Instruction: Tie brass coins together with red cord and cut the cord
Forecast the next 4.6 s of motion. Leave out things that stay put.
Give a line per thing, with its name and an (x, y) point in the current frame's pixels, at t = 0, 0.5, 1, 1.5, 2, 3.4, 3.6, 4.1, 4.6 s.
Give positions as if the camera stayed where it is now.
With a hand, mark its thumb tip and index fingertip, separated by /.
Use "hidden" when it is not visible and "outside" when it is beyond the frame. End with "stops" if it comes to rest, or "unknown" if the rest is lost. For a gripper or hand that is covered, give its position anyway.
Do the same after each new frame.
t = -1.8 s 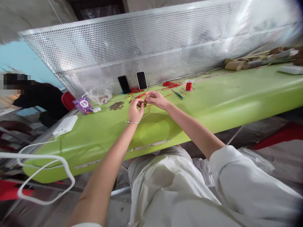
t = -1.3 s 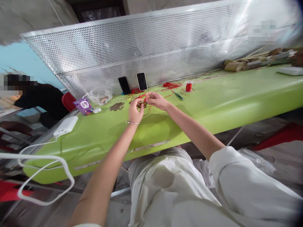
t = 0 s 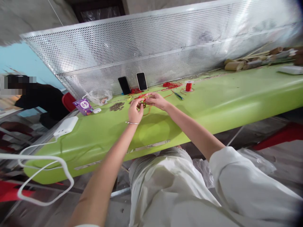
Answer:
right hand: (145, 100)/(146, 97) (145, 98)/(147, 97) (145, 98)/(147, 98) (144, 100)/(145, 100) (143, 102)/(144, 101) (143, 106)/(143, 108) (143, 105)/(143, 107) stops

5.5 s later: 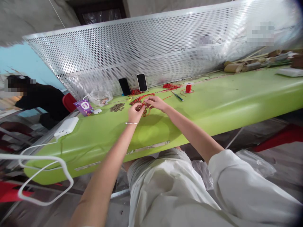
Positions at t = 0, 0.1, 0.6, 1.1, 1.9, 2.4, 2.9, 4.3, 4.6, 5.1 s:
right hand: (144, 101)/(143, 104) (145, 100)/(143, 103) (144, 104)/(144, 104) (145, 104)/(145, 106) (144, 108)/(144, 107) (144, 105)/(145, 107) stops

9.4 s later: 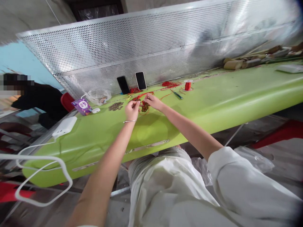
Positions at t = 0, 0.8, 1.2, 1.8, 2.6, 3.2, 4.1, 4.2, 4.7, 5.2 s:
brass coin bunch tied with red cord: (144, 107) (145, 110) (145, 110) (149, 102) (150, 100) (153, 106) (155, 104) (155, 104) (158, 108) (136, 123)
yellow lighter: (129, 97) (129, 97) (129, 97) (129, 97) (129, 97) (128, 99) (144, 92) (150, 91) (155, 87) (153, 92)
left hand: (141, 100)/(139, 104) (142, 103)/(142, 104) (142, 103)/(142, 105) (146, 97)/(143, 100) (143, 99)/(143, 101) (127, 101)/(127, 102) (142, 91)/(142, 95) (148, 91)/(148, 95) (164, 115)/(166, 109) (138, 123)/(137, 118)
right hand: (143, 99)/(146, 100) (142, 103)/(145, 103) (142, 103)/(144, 103) (145, 102)/(143, 99) (149, 102)/(148, 103) (150, 109)/(150, 110) (147, 92)/(145, 93) (148, 90)/(145, 92) (153, 84)/(153, 90) (151, 90)/(152, 95)

